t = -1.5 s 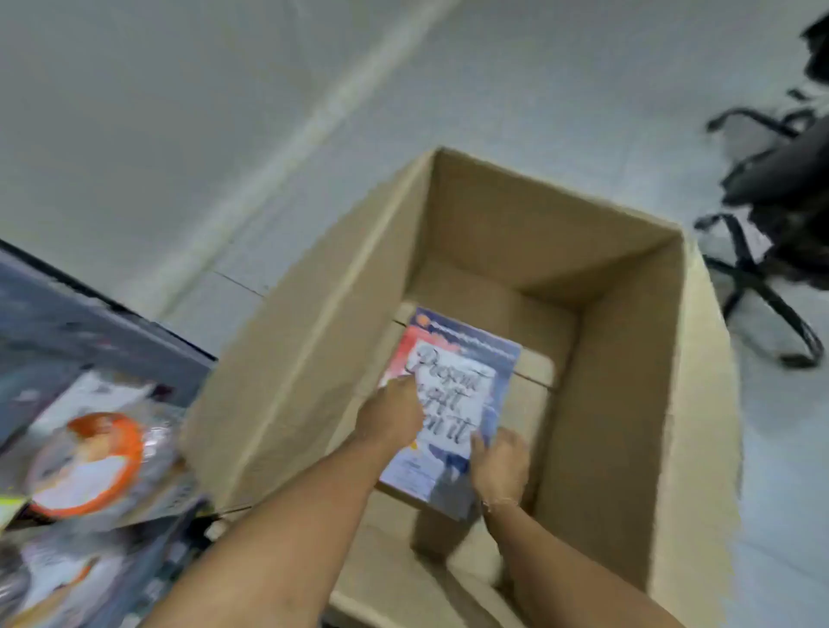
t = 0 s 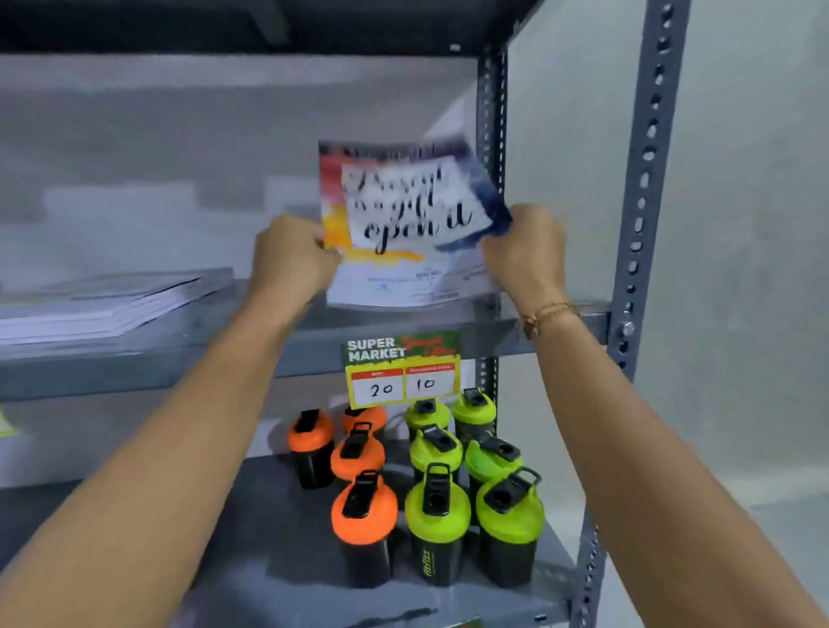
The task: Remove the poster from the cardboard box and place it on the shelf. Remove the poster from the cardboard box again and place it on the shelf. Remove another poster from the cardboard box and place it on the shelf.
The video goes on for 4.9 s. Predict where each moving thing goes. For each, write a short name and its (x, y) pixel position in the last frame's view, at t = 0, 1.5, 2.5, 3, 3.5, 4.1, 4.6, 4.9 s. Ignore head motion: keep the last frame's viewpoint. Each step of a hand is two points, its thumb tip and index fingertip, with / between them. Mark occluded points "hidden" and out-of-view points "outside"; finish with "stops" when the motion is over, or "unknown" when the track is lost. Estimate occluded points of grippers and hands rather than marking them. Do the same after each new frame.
"Present is a gift" poster booklet: (408, 223) hidden (414, 311) stops
"Present is a gift" poster booklet: hidden outside (418, 258) hidden hidden hidden hidden (405, 307)
"If you can't find a way" poster booklet: hidden hidden hidden outside outside outside (543, 242) (406, 263)
left hand: (340, 260)/(336, 268) outside (348, 279)/(338, 277) (684, 542)/(689, 553) outside outside (415, 343)/(389, 309) (342, 276)/(335, 282)
right hand: (503, 244)/(502, 248) outside (518, 254)/(514, 251) (799, 611)/(797, 583) outside outside (626, 314)/(699, 274) (503, 256)/(506, 255)

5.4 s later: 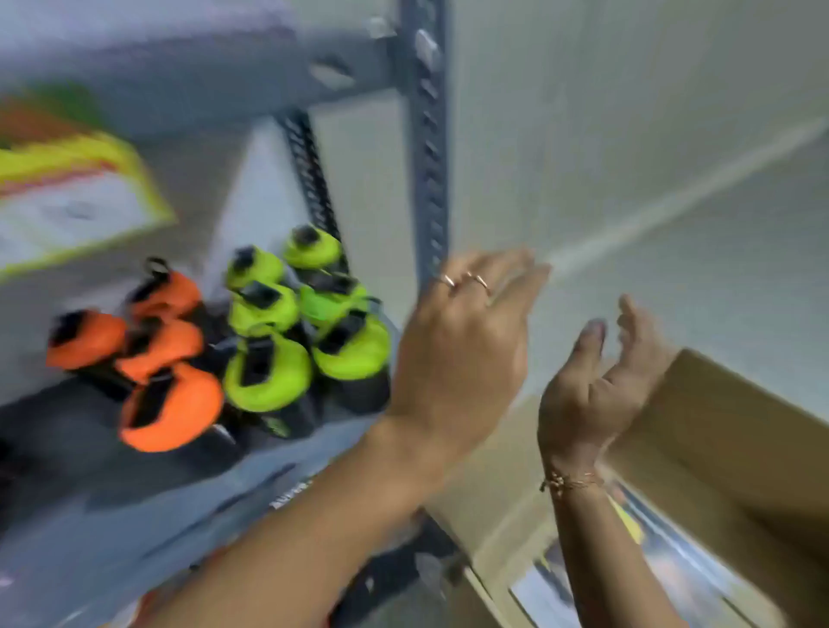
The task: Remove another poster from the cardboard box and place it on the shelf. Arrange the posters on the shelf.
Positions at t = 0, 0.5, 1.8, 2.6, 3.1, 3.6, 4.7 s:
"If you can't find a way" poster booklet: (648, 563) (615, 588) hidden hidden hidden hidden hidden
left hand: (537, 327)/(562, 314) (550, 601)/(536, 558) unknown
right hand: (601, 355)/(612, 336) outside outside outside outside outside outside

